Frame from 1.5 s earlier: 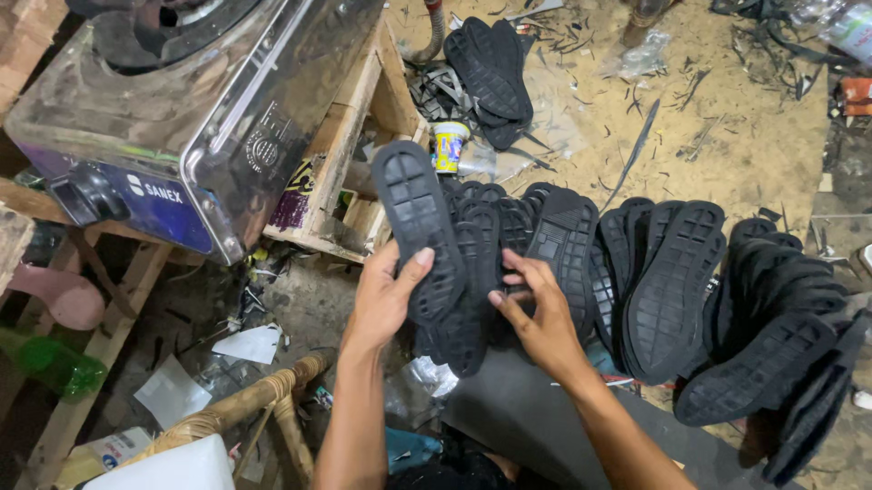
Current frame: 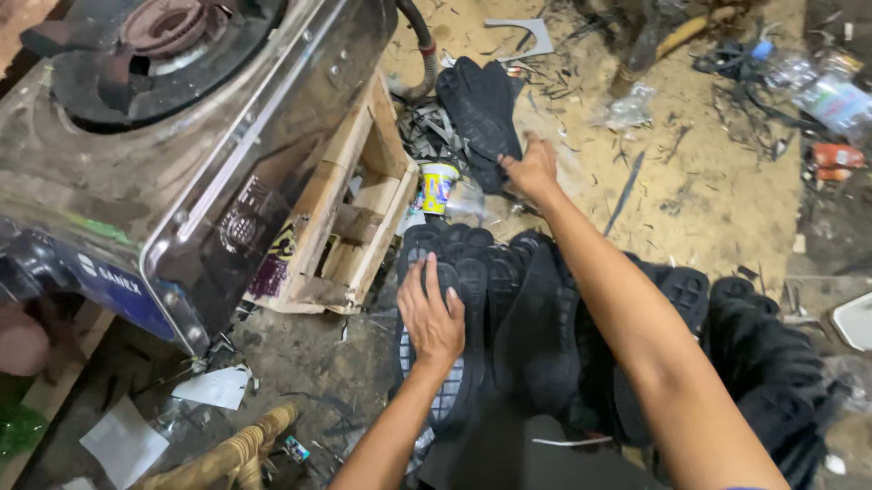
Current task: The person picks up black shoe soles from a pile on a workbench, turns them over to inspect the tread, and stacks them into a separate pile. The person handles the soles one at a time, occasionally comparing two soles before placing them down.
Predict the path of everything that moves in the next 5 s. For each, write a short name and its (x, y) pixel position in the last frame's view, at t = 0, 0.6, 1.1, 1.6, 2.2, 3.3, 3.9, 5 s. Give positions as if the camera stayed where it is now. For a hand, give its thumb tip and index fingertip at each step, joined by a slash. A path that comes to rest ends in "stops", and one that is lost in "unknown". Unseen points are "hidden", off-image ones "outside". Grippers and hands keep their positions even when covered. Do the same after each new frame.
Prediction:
bunch of black shoe soles: (481, 116) (479, 117) (618, 151) (645, 431) (582, 386) (466, 339) (433, 309) (435, 333)
black shoe sole: hidden hidden hidden hidden hidden (615, 372) (473, 367) hidden
left hand: (452, 290)/(428, 254) (452, 290)/(429, 255) (454, 279)/(412, 244) (594, 370)/(675, 426) (547, 349)/(594, 373) (462, 356)/(483, 316) (449, 358)/(454, 312) (457, 322)/(461, 301)
right hand: (493, 152)/(525, 122) (472, 122)/(486, 114) (639, 163)/(621, 115) (718, 400)/(628, 316) outside/(612, 486) (627, 377)/(608, 321) (543, 338)/(545, 294) (579, 341)/(550, 308)

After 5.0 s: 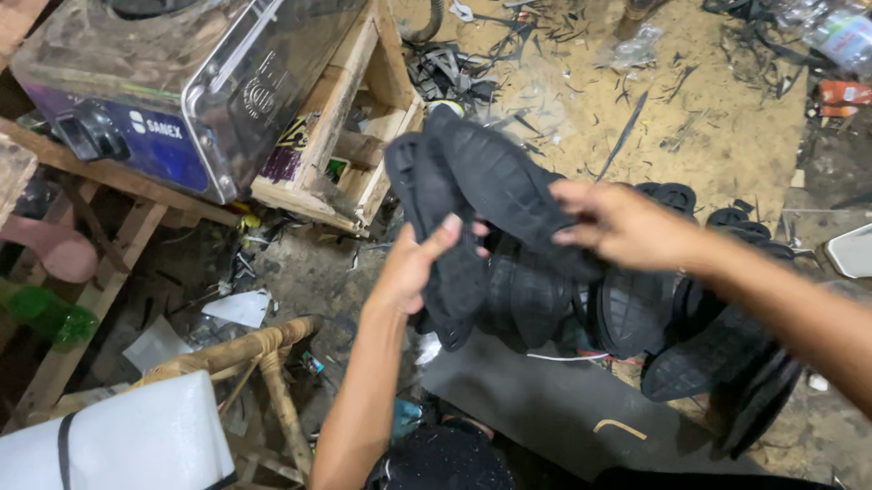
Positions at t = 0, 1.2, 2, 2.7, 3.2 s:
bunch of black shoe soles: (436, 242) (424, 248) (513, 272) (537, 274) (537, 274)
black shoe sole: (510, 188) (643, 285) stops
left hand: (455, 226)/(461, 214) (429, 215)/(444, 183) (529, 263)/(548, 256) (529, 172)/(543, 129) outside
right hand: (565, 239)/(540, 210) (587, 221)/(563, 216) (532, 230)/(531, 221) outside outside

